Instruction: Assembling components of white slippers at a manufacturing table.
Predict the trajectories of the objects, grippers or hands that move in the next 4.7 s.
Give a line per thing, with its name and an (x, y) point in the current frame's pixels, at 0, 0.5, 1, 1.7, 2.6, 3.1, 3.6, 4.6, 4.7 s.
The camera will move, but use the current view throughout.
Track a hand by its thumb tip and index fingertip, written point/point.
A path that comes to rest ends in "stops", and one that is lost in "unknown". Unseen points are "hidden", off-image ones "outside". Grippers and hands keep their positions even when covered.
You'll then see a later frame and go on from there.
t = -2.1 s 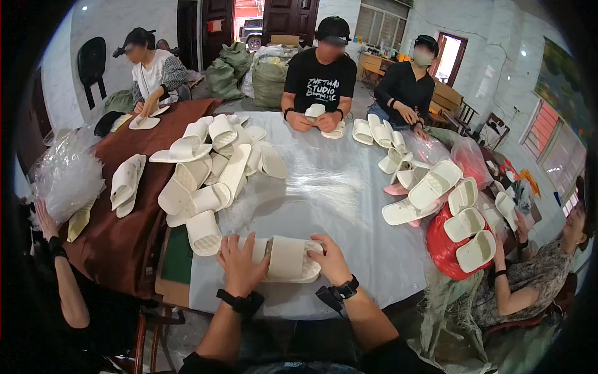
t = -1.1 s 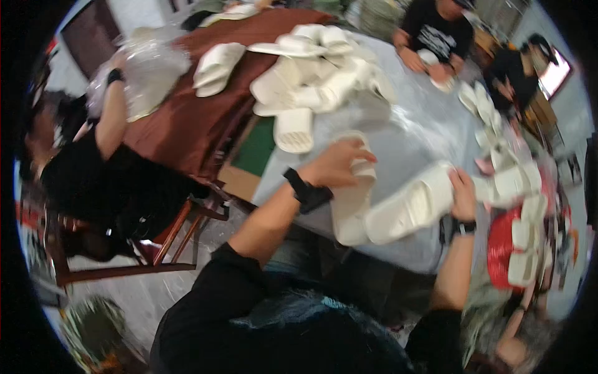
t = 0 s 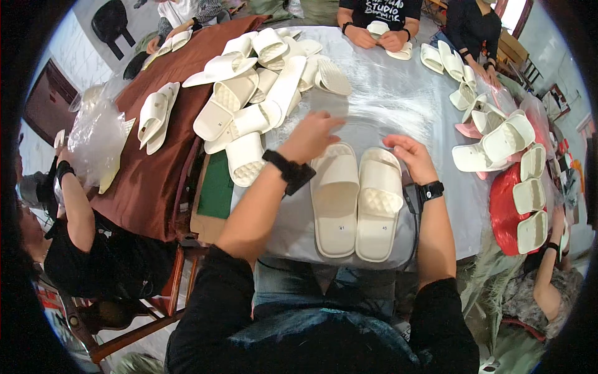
large clear plastic bag: (95, 145) (95, 145) (95, 145) (95, 145) (95, 145) (95, 145) (95, 145) (234, 128) (231, 135)
thin clear plastic tie: hidden hidden hidden (360, 95) (396, 77) (515, 60) hidden hidden hidden
left hand: (337, 146)/(347, 129) (326, 110)/(327, 109) (314, 130)/(314, 125) (303, 138)/(302, 132) (356, 120)/(360, 114) (357, 115)/(353, 113) (339, 119)/(344, 101) (333, 172)/(334, 159) (328, 185)/(330, 171)
right hand: (393, 152)/(386, 142) (409, 138)/(404, 134) (376, 126)/(372, 121) (365, 99)/(365, 97) (400, 63)/(399, 66) (542, 49)/(535, 45) unknown

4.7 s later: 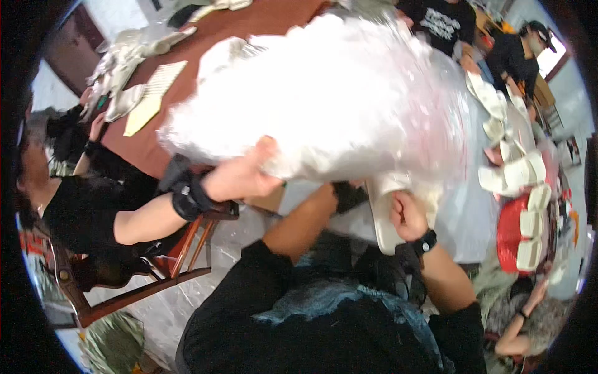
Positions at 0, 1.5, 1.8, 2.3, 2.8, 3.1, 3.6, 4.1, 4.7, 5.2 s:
large clear plastic bag: (322, 103) (536, 129) (582, 203) (573, 225) (574, 217) (564, 205) (554, 220) (554, 220) (554, 220) hidden
left hand: (386, 171)/(388, 159) (484, 161)/(484, 138) (471, 209)/(479, 196) (374, 178)/(380, 170) (370, 165)/(370, 156) (370, 162)/(371, 154) (355, 164)/(356, 156) (326, 175)/(330, 166) (297, 181)/(301, 173) (287, 179)/(290, 170)
right hand: (396, 192)/(394, 196) (523, 164)/(513, 149) (566, 202)/(566, 197) (563, 252)/(561, 248) (564, 242)/(562, 238) (562, 233)/(559, 228) (566, 243)/(566, 234) (429, 258)/(430, 251) (481, 225)/(478, 224) (491, 239)/(488, 237)

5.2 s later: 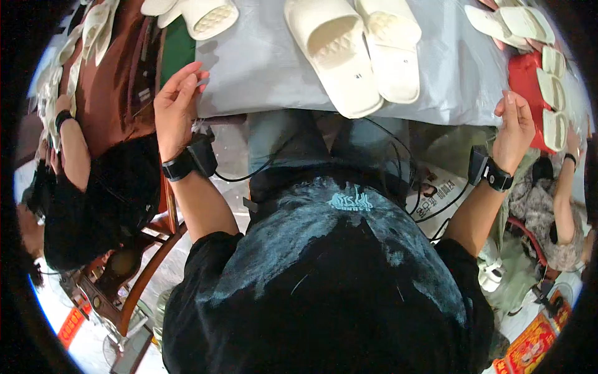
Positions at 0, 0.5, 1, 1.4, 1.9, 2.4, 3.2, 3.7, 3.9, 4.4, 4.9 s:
left hand: (191, 76)/(198, 65) (217, 66)/(221, 54) (203, 94)/(209, 82) (201, 95)/(208, 84) (206, 68)/(211, 56) (247, 29)/(250, 20) (264, 26)/(268, 15) (349, 50)/(368, 16) (378, 62)/(395, 15) (375, 65)/(380, 26) (359, 70)/(367, 31)
right hand: (510, 96)/(504, 92) (488, 117)/(484, 115) (462, 107)/(459, 106) (464, 107)/(461, 107) (512, 138)/(506, 134) (538, 205)/(534, 198) (525, 193)/(521, 189) (363, 95)/(362, 83) (289, 15)/(281, 4) (252, 44)/(239, 36) (258, 79)/(246, 72)

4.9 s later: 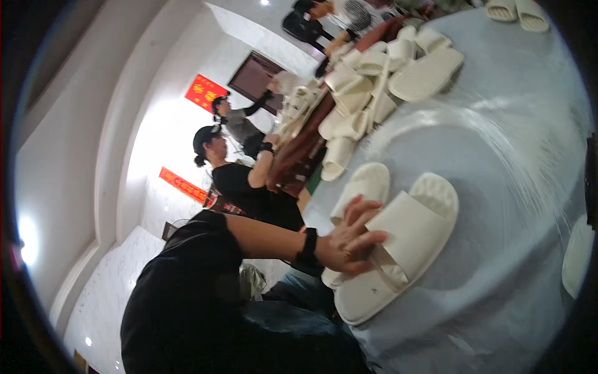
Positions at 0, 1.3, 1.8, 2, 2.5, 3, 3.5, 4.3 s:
white slide slipper: (355, 220) (355, 220) (369, 233) stops
thin clear plastic tie: hidden hidden outside outside (144, 284) (232, 220) (324, 226) (335, 264)
left hand: (369, 264)/(386, 235) (379, 268)/(391, 239) (335, 236)/(335, 220) (322, 229)/(323, 215) (315, 215)/(319, 205) (284, 209)/(309, 229) (329, 179)/(334, 190) (327, 253)/(339, 256)
right hand: (381, 223)/(379, 212) (458, 335)/(470, 321) outside outside (97, 266)/(114, 299) (190, 215)/(204, 231) (308, 297)/(308, 307) (323, 308)/(338, 294)

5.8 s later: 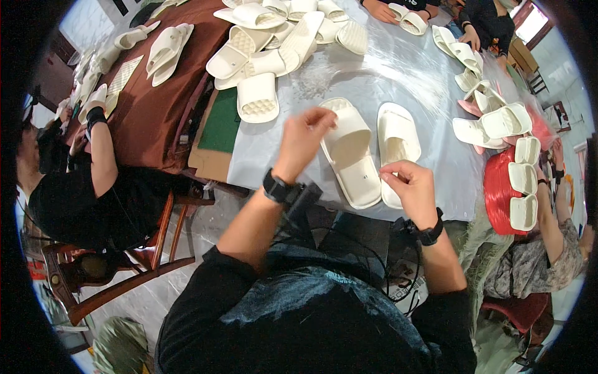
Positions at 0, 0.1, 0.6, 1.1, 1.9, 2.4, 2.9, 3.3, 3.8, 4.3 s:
white slide slipper: (350, 152) (350, 152) (350, 152) (350, 152) (350, 152) (350, 152) (350, 152) (356, 166) (362, 165) (362, 165)
thin clear plastic tie: (359, 145) (353, 136) (350, 123) (347, 115) (352, 114) (348, 117) (341, 109) (381, 126) (380, 128) (388, 127)
left hand: (335, 119)/(336, 119) (328, 102)/(327, 100) (342, 109)/(339, 108) (341, 106)/(337, 104) (349, 111)/(339, 114) (344, 118)/(338, 119) (348, 89)/(347, 95) (390, 105)/(387, 109) (394, 110)/(391, 113) (394, 111)/(392, 114)
right hand: (386, 177)/(385, 172) (384, 174)/(382, 170) (361, 157)/(360, 151) (350, 152)/(354, 150) (345, 149)/(349, 149) (343, 152)/(348, 153) (377, 171)/(366, 160) (420, 166)/(407, 164) (406, 171)/(388, 177) (398, 156)/(387, 163)

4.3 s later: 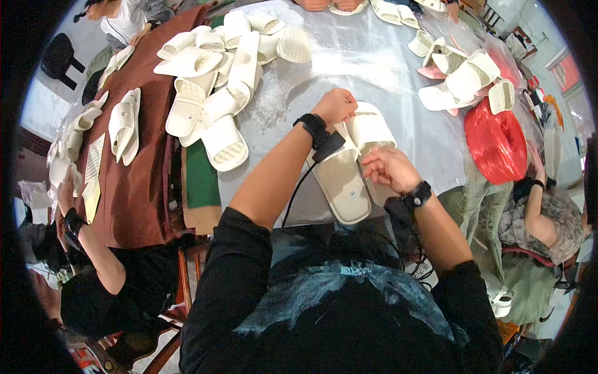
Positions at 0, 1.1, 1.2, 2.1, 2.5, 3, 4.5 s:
white slide slipper: (376, 150) (372, 140) (372, 139) (362, 152) stops
thin clear plastic tie: (355, 126) (365, 118) (365, 117) (339, 102) (337, 106) stops
left hand: (356, 108)/(355, 110) (366, 112)/(362, 110) (366, 109)/(361, 108) (331, 97)/(330, 97) stops
right hand: (373, 152)/(364, 162) (364, 141)/(361, 148) (365, 141)/(361, 148) (346, 99)/(347, 102) (342, 102)/(343, 105) stops

